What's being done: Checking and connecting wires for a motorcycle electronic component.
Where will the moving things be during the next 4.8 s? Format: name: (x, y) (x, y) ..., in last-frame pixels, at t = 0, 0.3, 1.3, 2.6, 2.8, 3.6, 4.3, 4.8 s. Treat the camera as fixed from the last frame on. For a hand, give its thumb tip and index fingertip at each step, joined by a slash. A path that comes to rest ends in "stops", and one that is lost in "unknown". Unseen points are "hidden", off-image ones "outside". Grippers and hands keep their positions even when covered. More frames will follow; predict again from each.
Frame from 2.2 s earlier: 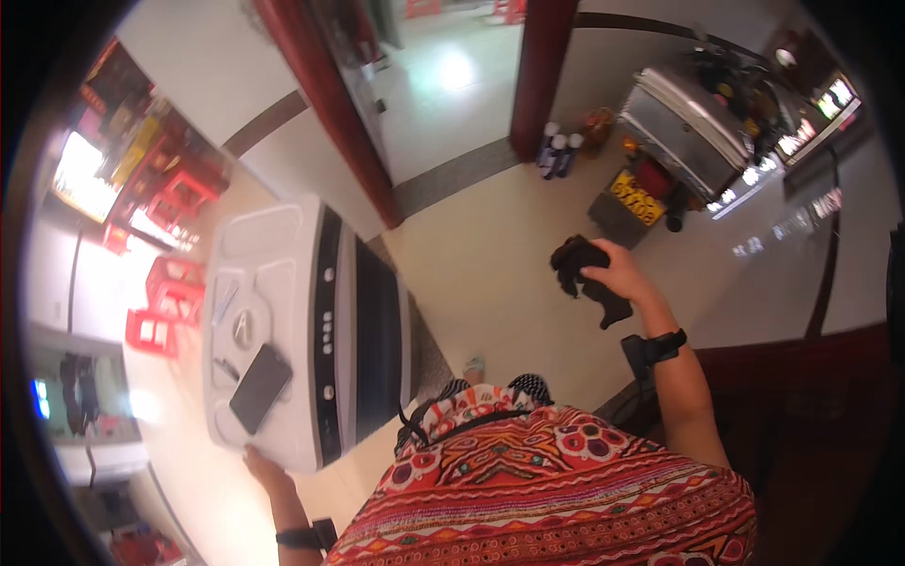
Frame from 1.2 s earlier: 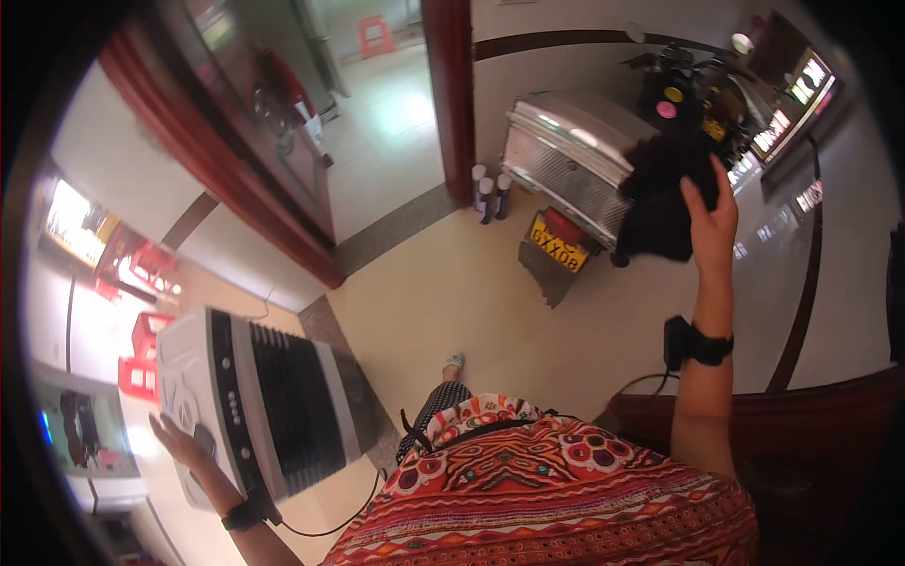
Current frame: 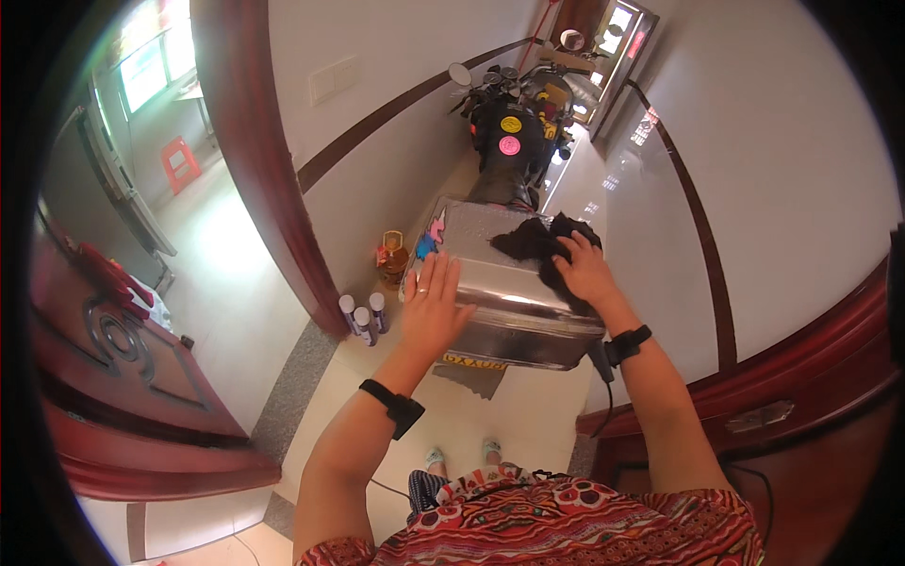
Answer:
black cloth: (549, 249) (473, 237) (535, 240) (522, 287) (558, 290) (547, 279) (519, 354) (539, 353)
left hand: (470, 305)/(453, 261) (462, 309)/(442, 263) (445, 306)/(449, 267) (422, 275)/(433, 243) (415, 272)/(429, 243) (373, 243)/(381, 217) (366, 233)/(375, 211) (390, 246)/(398, 221)
right hand: (552, 260)/(559, 239) (467, 284)/(469, 240) (526, 247)/(548, 224) (516, 337)/(526, 288) (551, 311)/(579, 274) (550, 251)/(542, 250) (532, 313)/(503, 318) (531, 348)/(517, 352)

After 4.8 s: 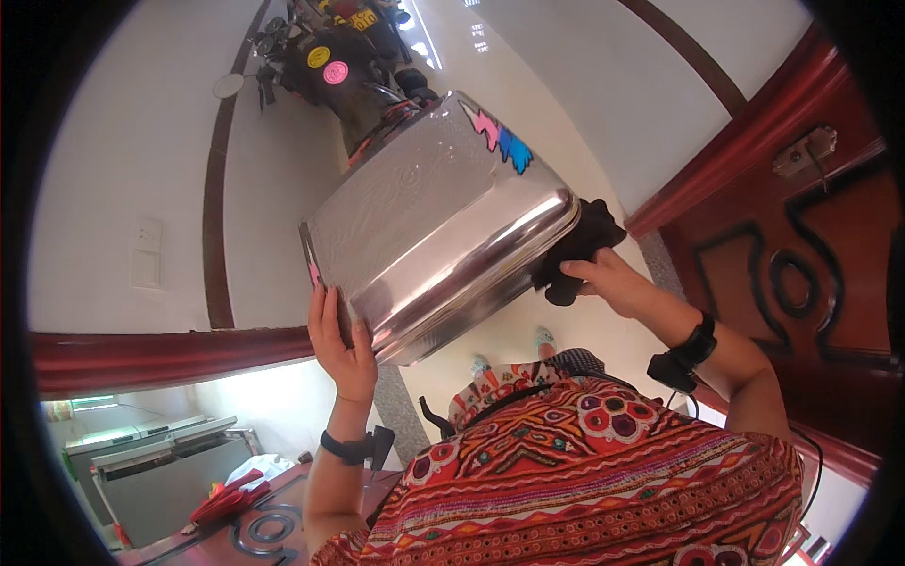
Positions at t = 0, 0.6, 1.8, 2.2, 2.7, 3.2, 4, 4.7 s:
black cloth: (580, 243) (524, 297) (371, 285) (348, 218) (408, 298) (398, 271) (437, 361) (445, 346)
left hand: (355, 319)/(332, 290) (427, 285)/(401, 249) (379, 311)/(381, 286) (342, 215)/(351, 208) (398, 276)/(428, 271) (384, 254)/(415, 247) (391, 341)/(420, 322) (402, 331)/(423, 310)
right hand: (569, 252)/(557, 255) (505, 324)/(524, 313) (481, 182)/(467, 156) (486, 183)/(472, 155) (490, 174)/(479, 147) (483, 182)/(473, 156) (421, 216)/(418, 192) (479, 181)/(476, 154)

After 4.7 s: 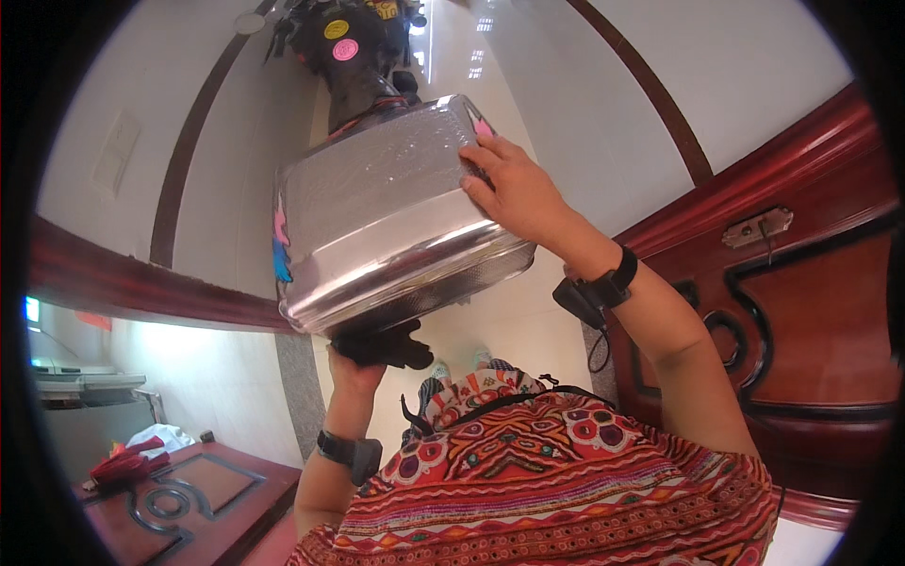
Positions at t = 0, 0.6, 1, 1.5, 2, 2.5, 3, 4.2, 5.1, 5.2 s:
black cloth: (382, 344) (390, 366) (400, 423) (306, 267) (332, 187) (289, 227) (324, 201) (332, 372) (306, 364) (329, 378)
left hand: (340, 320)/(365, 302) (344, 342)/(377, 317) (354, 399)/(389, 379) (291, 334)/(251, 298) (340, 367)/(294, 345) (380, 485)/(343, 483) (412, 501)/(371, 497) (440, 534)/(398, 561) (431, 540)/(388, 565) (428, 538)/(386, 563)
right hand: (465, 184)/(468, 155) (366, 310)/(331, 254) (411, 403)/(321, 338) (351, 293)/(281, 235) (310, 217)/(288, 187) (304, 242)/(276, 214) (355, 241)/(323, 228) (373, 373)/(342, 392) (342, 350)/(317, 363) (372, 358)/(346, 376)

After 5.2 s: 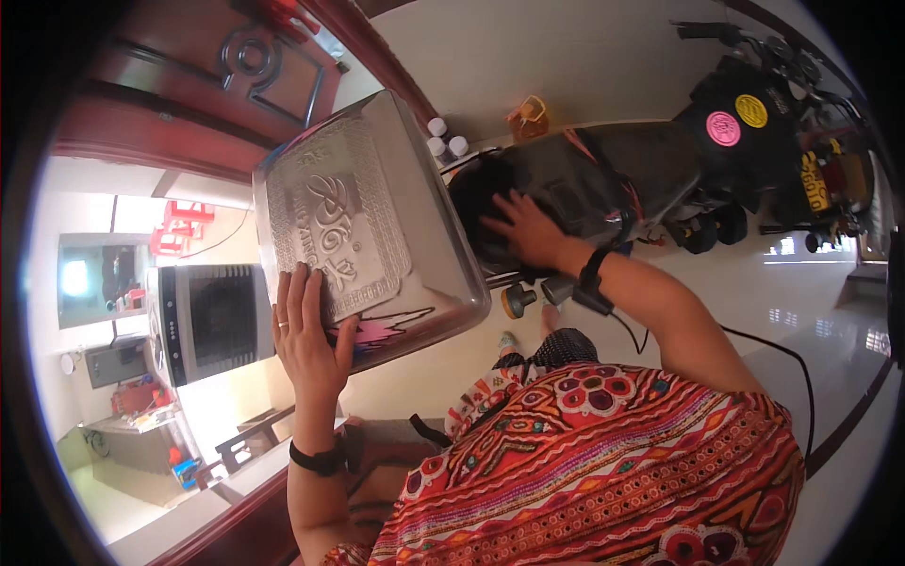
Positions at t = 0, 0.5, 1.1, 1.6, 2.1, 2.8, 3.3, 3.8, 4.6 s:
black cloth: (485, 202) (514, 227) (506, 217) (531, 159) (583, 219) (640, 160) (579, 153) (652, 142) (660, 167)
left hand: (352, 316)/(318, 273) (364, 286)/(335, 247) (357, 310)/(325, 267) (354, 322)/(322, 281) (354, 314)/(323, 277) (387, 277)/(348, 239) (381, 278)/(344, 250) (370, 276)/(338, 249) (371, 272)/(338, 246)
right hand: (510, 244)/(489, 219) (540, 255)/(527, 244) (513, 236)/(502, 203) (518, 183)/(524, 150) (598, 239)/(582, 214) (634, 174)/(639, 147) (579, 155)/(578, 134) (657, 164)/(655, 141) (667, 202)/(660, 172)

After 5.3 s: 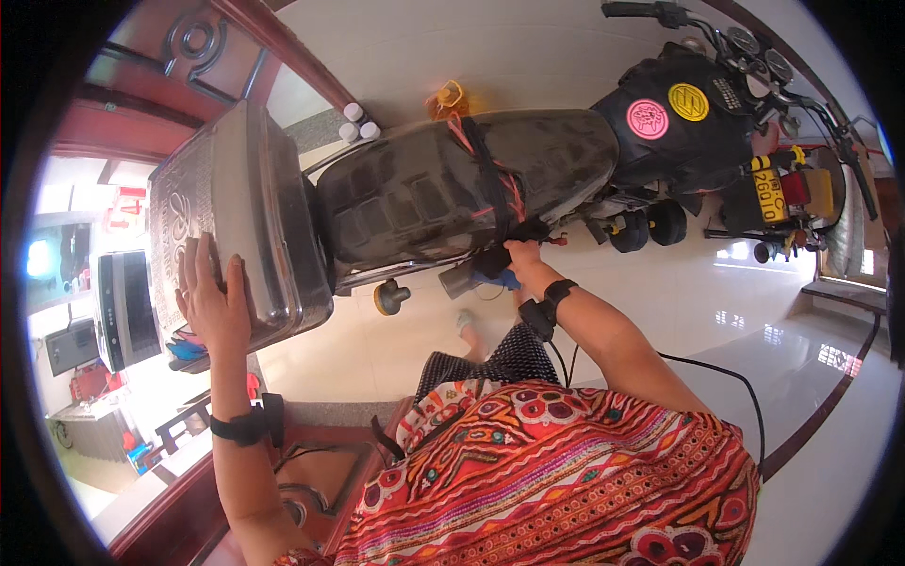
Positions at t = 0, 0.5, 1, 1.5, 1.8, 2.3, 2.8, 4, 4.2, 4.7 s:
black cloth: (509, 248) (593, 162) (572, 132) (680, 96) (618, 104) (664, 86) (605, 162) (493, 144) (483, 145) (476, 148)
left hand: (231, 261)/(204, 236) (228, 265)/(202, 239) (207, 284)/(189, 258) (211, 287)/(191, 262) (209, 281)/(189, 256) (208, 286)/(191, 264) (252, 205)/(231, 185) (478, 311)/(472, 302) (475, 290)/(467, 280) (466, 292)/(456, 285)
right hand: (503, 242)/(519, 242) (583, 179)/(600, 158) (559, 152)/(560, 136) (677, 121)/(685, 96) (616, 123)/(615, 98) (655, 95)/(657, 76) (624, 169)/(614, 154) (497, 164)/(489, 138) (490, 170)/(481, 142) (484, 171)/(475, 142)

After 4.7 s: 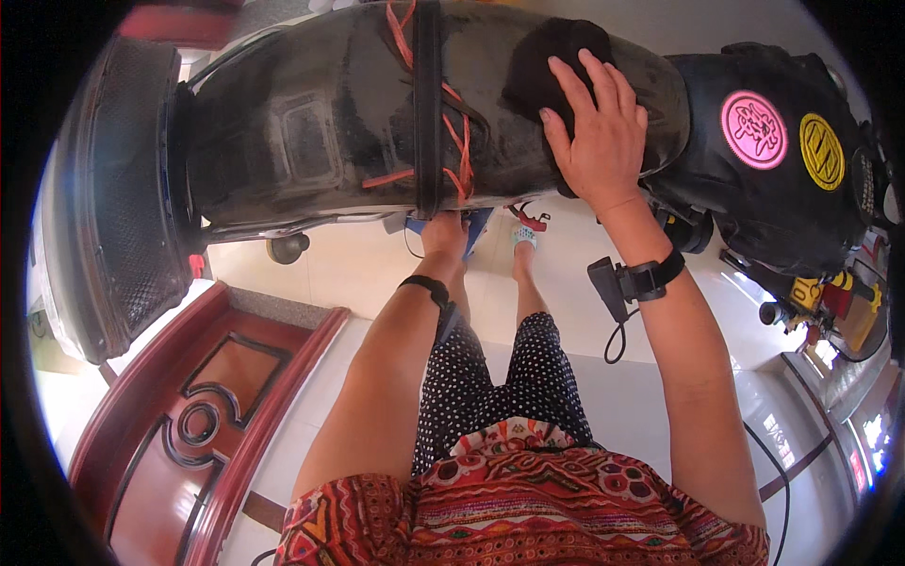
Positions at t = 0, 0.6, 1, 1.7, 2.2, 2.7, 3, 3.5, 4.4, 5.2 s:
black cloth: (553, 71) (558, 70) (555, 66) (572, 232) (551, 241) (572, 228) (599, 235) (611, 237) (512, 258) (521, 242)
small metal keys on a ring: (489, 199) (487, 214) (486, 227) hidden hidden hidden (541, 219) (539, 81) (612, 76) (612, 76)
left hand: (467, 223)/(457, 210) (470, 221)/(462, 208) (487, 233)/(481, 227) (541, 233)/(559, 228) (521, 235)/(530, 229) (538, 225)/(547, 214) (559, 224)/(567, 211) (546, 89)/(534, 79) (397, 224)/(399, 216) (432, 205)/(438, 206)
right hand: (551, 108)/(556, 63) (556, 110)/(563, 64) (557, 102)/(561, 66) (567, 248)/(568, 204) (552, 252)/(550, 216) (567, 237)/(569, 193) (593, 237)/(594, 196) (612, 236)/(619, 210) (499, 238)/(508, 228) (509, 211)/(508, 208)

